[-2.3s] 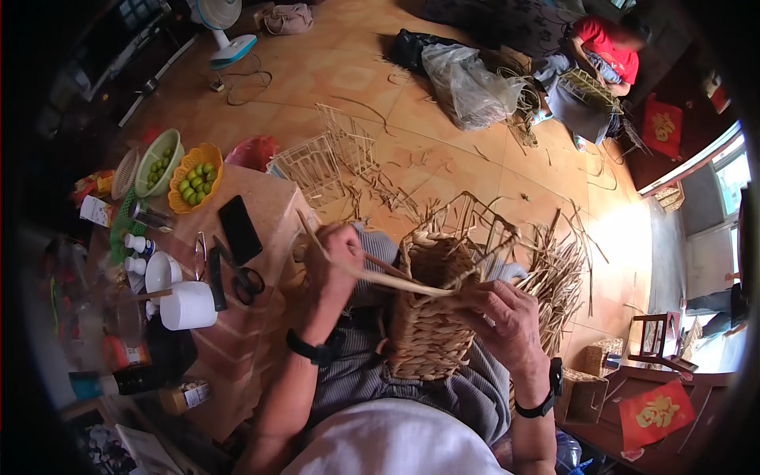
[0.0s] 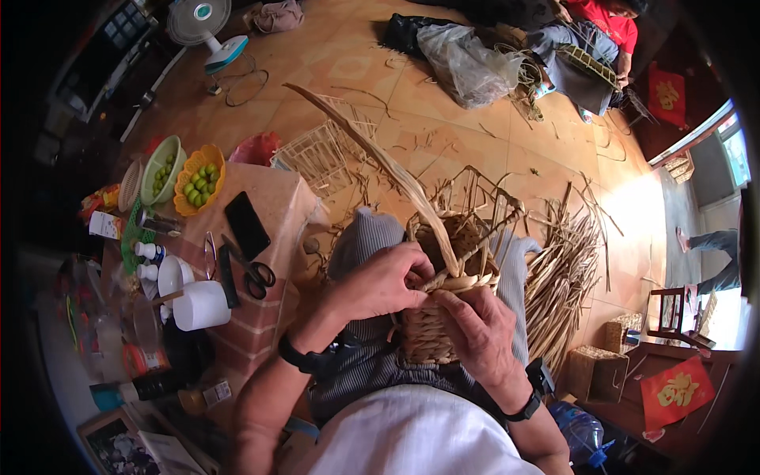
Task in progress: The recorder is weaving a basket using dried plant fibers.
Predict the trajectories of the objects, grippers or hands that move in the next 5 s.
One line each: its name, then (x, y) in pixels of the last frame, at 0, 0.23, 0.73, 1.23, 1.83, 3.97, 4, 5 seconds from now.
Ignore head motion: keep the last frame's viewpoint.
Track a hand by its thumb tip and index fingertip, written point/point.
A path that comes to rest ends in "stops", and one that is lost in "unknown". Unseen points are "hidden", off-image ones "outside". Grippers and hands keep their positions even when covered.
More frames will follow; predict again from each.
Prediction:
partly woven basket: (451, 279) (453, 280) (451, 280) (450, 277) (453, 279) (442, 288) (438, 288) (444, 271)
wide dried fiber strand: (380, 160) (371, 181) (357, 202) (365, 217) (359, 230) (434, 181) (429, 183) (368, 289)
slender dried fiber strand: (430, 283) (431, 282) (431, 284) (418, 299) (400, 319) (460, 304) (459, 304) (407, 244)
left hand: (426, 298)/(428, 279) (425, 297)/(429, 278) (424, 301)/(431, 277) (433, 302)/(440, 272) (433, 300)/(430, 273) (462, 244)/(453, 249) (459, 243)/(452, 248) (356, 207)/(357, 210)
right hand: (445, 322)/(436, 290) (448, 321)/(435, 288) (445, 325)/(429, 293) (442, 305)/(437, 284) (342, 402)/(341, 385) (471, 344)/(481, 351) (469, 343)/(480, 350) (473, 294)/(455, 273)

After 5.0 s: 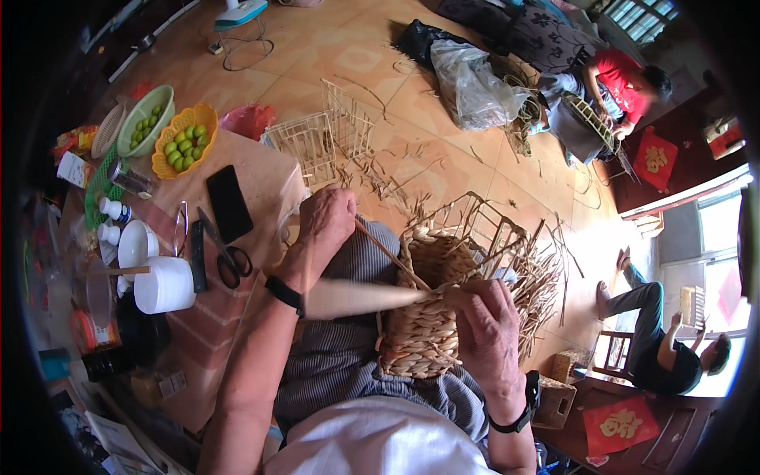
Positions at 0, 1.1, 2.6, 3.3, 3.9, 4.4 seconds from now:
partly woven basket: (437, 291) (449, 278) (439, 295) (435, 299) (440, 286) (438, 288)
wide dried fiber strand: (356, 297) (332, 344) (347, 346) (352, 362) (348, 355) (346, 338)
slender dried fiber strand: (389, 253) (413, 245) (439, 257) (440, 258) (441, 259) (443, 323)
left hand: (344, 206)/(345, 209) (398, 297)/(412, 278) (430, 268)/(423, 263) (406, 295)/(432, 289) (426, 327)/(430, 291) (440, 318)/(424, 297)
right hand: (460, 316)/(450, 294) (364, 334)/(367, 317) (440, 337)/(436, 307) (453, 324)/(453, 301) (440, 330)/(445, 324) (441, 362)/(460, 354)

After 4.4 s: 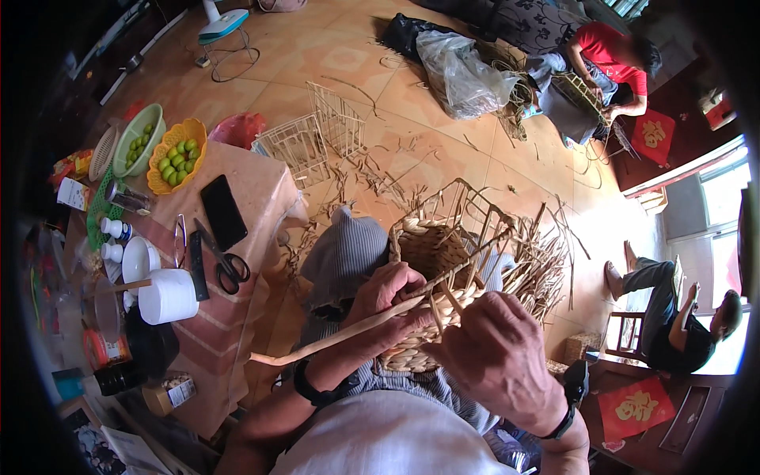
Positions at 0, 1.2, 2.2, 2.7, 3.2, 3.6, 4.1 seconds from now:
partly woven basket: (433, 279) (432, 261) (436, 288) (433, 287) (432, 297) stops
wide dried fiber strand: (344, 335) (298, 306) (322, 290) (342, 301) (508, 274) (511, 282) (481, 314)
slender dried fiber strand: (437, 315) (503, 250) (522, 249) (433, 304) hidden hidden hidden
left hand: (437, 309)/(419, 289) (389, 299)/(391, 284) (415, 284)/(420, 270) (420, 293)/(426, 273) (433, 272)/(435, 268) (446, 286)/(434, 277) (428, 270)/(437, 259)
right hand: (437, 354)/(456, 345) (382, 321)/(380, 298) (452, 291)/(456, 268) (450, 324)/(460, 313) (451, 281)/(453, 274) (453, 285)/(453, 278) (438, 287)/(447, 279)

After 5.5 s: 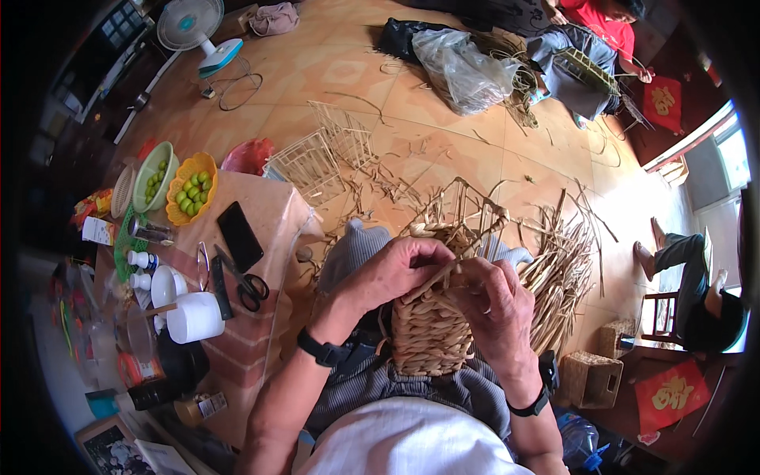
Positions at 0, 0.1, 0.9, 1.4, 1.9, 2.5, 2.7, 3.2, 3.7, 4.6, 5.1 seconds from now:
partly woven basket: (436, 294) (437, 295) (441, 291) (437, 291) (433, 294) (425, 297) (407, 294) (389, 287) (342, 301) (377, 291) (431, 292)
wide dried fiber strand: (465, 279) (467, 276) (492, 277) (488, 282) (472, 283) (504, 291) stops
slender dried fiber strand: hidden hidden (483, 319) (482, 300) (474, 293) (537, 296) stops
long dried fiber strand: hidden hidden hidden hidden hidden hidden hidden hidden (521, 296) (514, 291) (597, 330)
left hand: (446, 276)/(455, 267) (455, 269)/(462, 259) (429, 300)/(422, 288) (425, 308)/(408, 296) (418, 297)/(404, 297) (349, 256)/(357, 262) (329, 235)/(333, 249) (319, 234)/(321, 250) (253, 266)/(260, 251) (297, 238)/(302, 248) (372, 241)/(378, 249)
right hand: (460, 287)/(467, 273) (459, 285)/(465, 272) (541, 282)/(524, 291) (515, 303)/(524, 303) (485, 284)/(500, 265) (569, 296)/(571, 303) (533, 342)/(532, 342) (498, 350)/(502, 342) (510, 310)/(518, 300) (493, 313)/(497, 308) (626, 307)/(625, 300)

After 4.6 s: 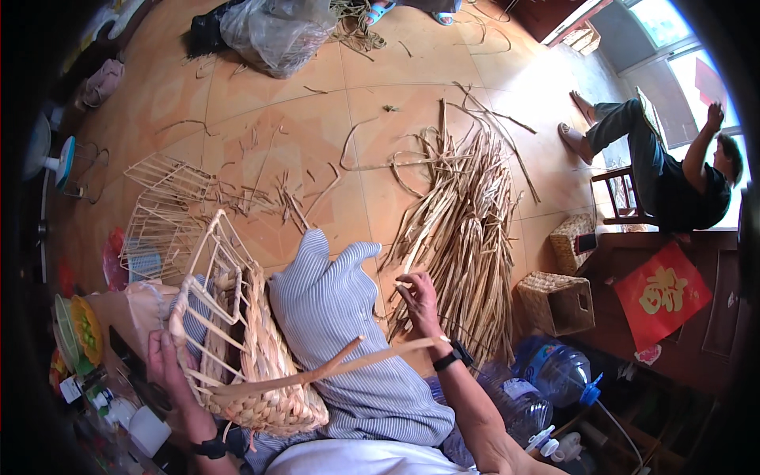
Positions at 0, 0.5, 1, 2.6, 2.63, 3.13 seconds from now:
partly woven basket: (243, 344) (258, 356) (257, 349) (274, 343) (274, 345) (265, 351)
wide dried fiber strand: (303, 375) (303, 375) (251, 353) (279, 351) stops
long dried fiber strand: (413, 252) (512, 321) (411, 419) (433, 374) (433, 370) (295, 341)
left hand: (155, 336)/(165, 340) (174, 342)/(190, 337) (232, 370)/(224, 349) (252, 366)/(245, 344) (250, 369)/(245, 346) (230, 381)/(240, 362)
right hand: (398, 287)/(400, 279) (555, 277)/(550, 267) (251, 378)/(252, 369) (290, 382)/(303, 376) (291, 373)/(303, 365) (291, 376)/(285, 363)

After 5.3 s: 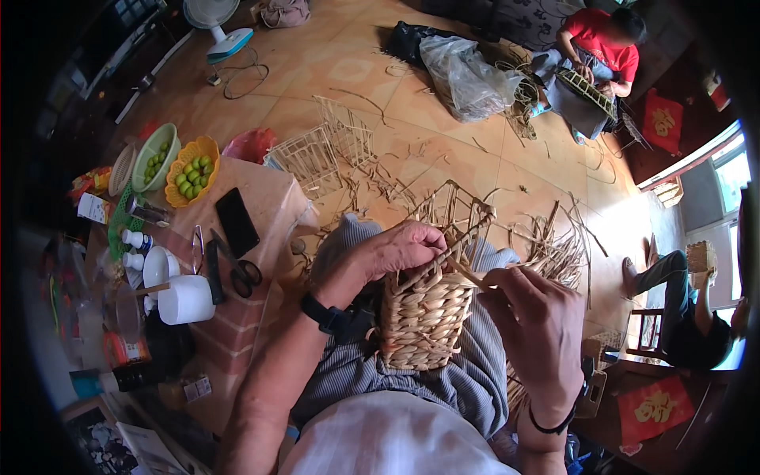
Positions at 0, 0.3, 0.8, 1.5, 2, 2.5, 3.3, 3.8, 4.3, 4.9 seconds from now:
partly woven basket: (427, 291) (429, 288) (424, 292) (427, 291) (429, 298) (434, 287) (414, 275) (425, 275) (436, 289) (436, 289)
wide dried fiber strand: hidden hidden hidden hidden hidden (470, 283) (478, 315) (457, 311) (499, 268) (499, 268)
slender dried fiber strand: hidden hidden hidden hidden hidden (466, 299) (486, 330) (476, 330) (497, 284) (497, 284)
long dried fiber strand: (469, 275) (461, 272) (415, 261) (456, 269) (534, 255) (499, 253) (494, 314) (488, 297) (507, 241) (507, 241)
pale dried fiber strand: hidden hidden hidden hidden hidden hidden (507, 304) (516, 298) (507, 315) (545, 300)
left hand: (439, 261)/(445, 265) (442, 264)/(451, 266) (452, 256)/(456, 246) (422, 257)/(428, 266) (445, 274)/(433, 265) (420, 274)/(399, 278) (376, 290)/(354, 283) (387, 283)/(375, 283) (460, 288)/(453, 277) outside
right hand: (483, 294)/(492, 285) (474, 265)/(473, 249) (457, 267)/(462, 240) (485, 281)/(493, 278) (505, 262)/(496, 262) (549, 271)/(545, 271) (484, 319)/(496, 311) (489, 317)/(495, 309) (515, 323)/(513, 320) (579, 287)/(581, 277)

